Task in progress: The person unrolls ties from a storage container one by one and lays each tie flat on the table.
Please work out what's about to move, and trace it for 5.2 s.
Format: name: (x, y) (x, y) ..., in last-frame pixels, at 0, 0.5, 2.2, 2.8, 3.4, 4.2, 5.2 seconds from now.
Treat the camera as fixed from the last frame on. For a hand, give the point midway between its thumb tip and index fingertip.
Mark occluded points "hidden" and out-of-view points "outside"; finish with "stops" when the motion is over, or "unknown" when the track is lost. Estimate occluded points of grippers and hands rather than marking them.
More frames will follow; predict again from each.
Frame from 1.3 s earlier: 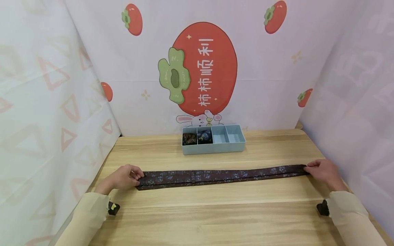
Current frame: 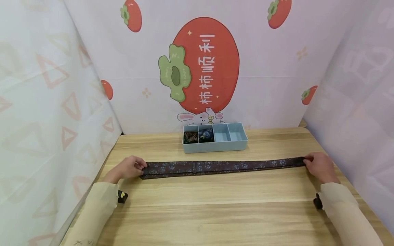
maroon floral tie: (223, 167) (222, 162) (214, 162) stops
navy tie with blue and yellow pattern: (206, 135) (206, 135) (206, 135) (202, 137) (202, 138) (203, 129) (218, 145)
left hand: (143, 172) (144, 167) (190, 135) (191, 135) unknown
right hand: (308, 160) (305, 156) (206, 136) (206, 138) (205, 136) (204, 133) (219, 150)

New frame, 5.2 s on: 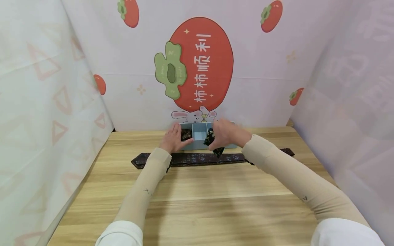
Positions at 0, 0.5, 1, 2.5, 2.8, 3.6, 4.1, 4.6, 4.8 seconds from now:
navy tie with blue and yellow pattern: (212, 141) (213, 171) (211, 178) (214, 180) (215, 180) (210, 182) (216, 181) stops
right hand: (213, 146) (214, 170) (212, 177) (227, 172) (218, 170) (214, 177) (225, 174) (238, 173) (239, 173)

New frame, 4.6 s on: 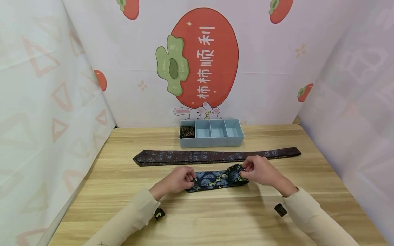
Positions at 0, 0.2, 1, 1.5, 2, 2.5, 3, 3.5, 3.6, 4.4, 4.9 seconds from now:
navy tie with blue and yellow pattern: (219, 179) (218, 179) (215, 180) (214, 182) (214, 182) (210, 182) stops
left hand: (195, 183) (193, 182) (190, 184) (188, 185) (181, 187) (175, 187) (171, 188) (169, 188) stops
right hand: (242, 173) (242, 172) (229, 174) (236, 176) (248, 174) (234, 174) (236, 177) (248, 174) (250, 174) (253, 173) (254, 177)

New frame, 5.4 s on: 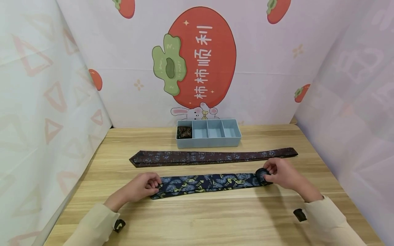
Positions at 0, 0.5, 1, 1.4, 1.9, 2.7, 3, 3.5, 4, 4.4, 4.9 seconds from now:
left hand: (159, 189) (154, 188) (152, 189) (149, 189) (147, 189) (144, 190) (141, 190) (134, 190) (134, 190) (134, 190) (130, 189)
right hand: (264, 176) (267, 173) (257, 176) (264, 174) (279, 171) (267, 173) (270, 172) (281, 169) (274, 168) (273, 171) (286, 167)

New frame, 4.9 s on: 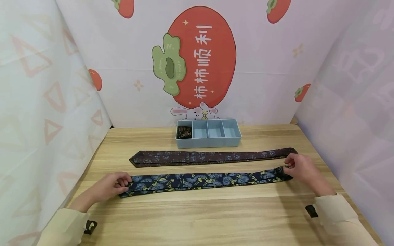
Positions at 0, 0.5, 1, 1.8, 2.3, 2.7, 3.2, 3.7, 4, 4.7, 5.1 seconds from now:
navy tie with blue and yellow pattern: (204, 181) (206, 181) (206, 181) (210, 180) (211, 178) (212, 173) stops
left hand: (129, 188) (127, 188) (127, 188) (126, 188) (128, 186) (131, 179) (135, 172) (165, 136) (177, 132) (183, 132) (183, 132)
right hand: (286, 169) (292, 172) (283, 169) (301, 173) (299, 169) (299, 166) (294, 158) (237, 136) (206, 131) (185, 132) (186, 134)

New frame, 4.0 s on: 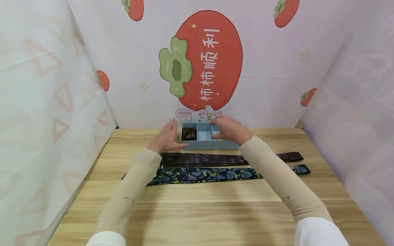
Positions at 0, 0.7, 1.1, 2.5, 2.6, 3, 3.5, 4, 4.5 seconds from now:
dark brown tie with gold pattern: (189, 134) (189, 134) (187, 134) (186, 135) (186, 135) (187, 134) (189, 128) (203, 123) (214, 150)
right hand: (211, 132) (190, 133) (191, 136) (186, 135) (186, 136) (188, 137) (190, 130) (204, 126) (218, 154)

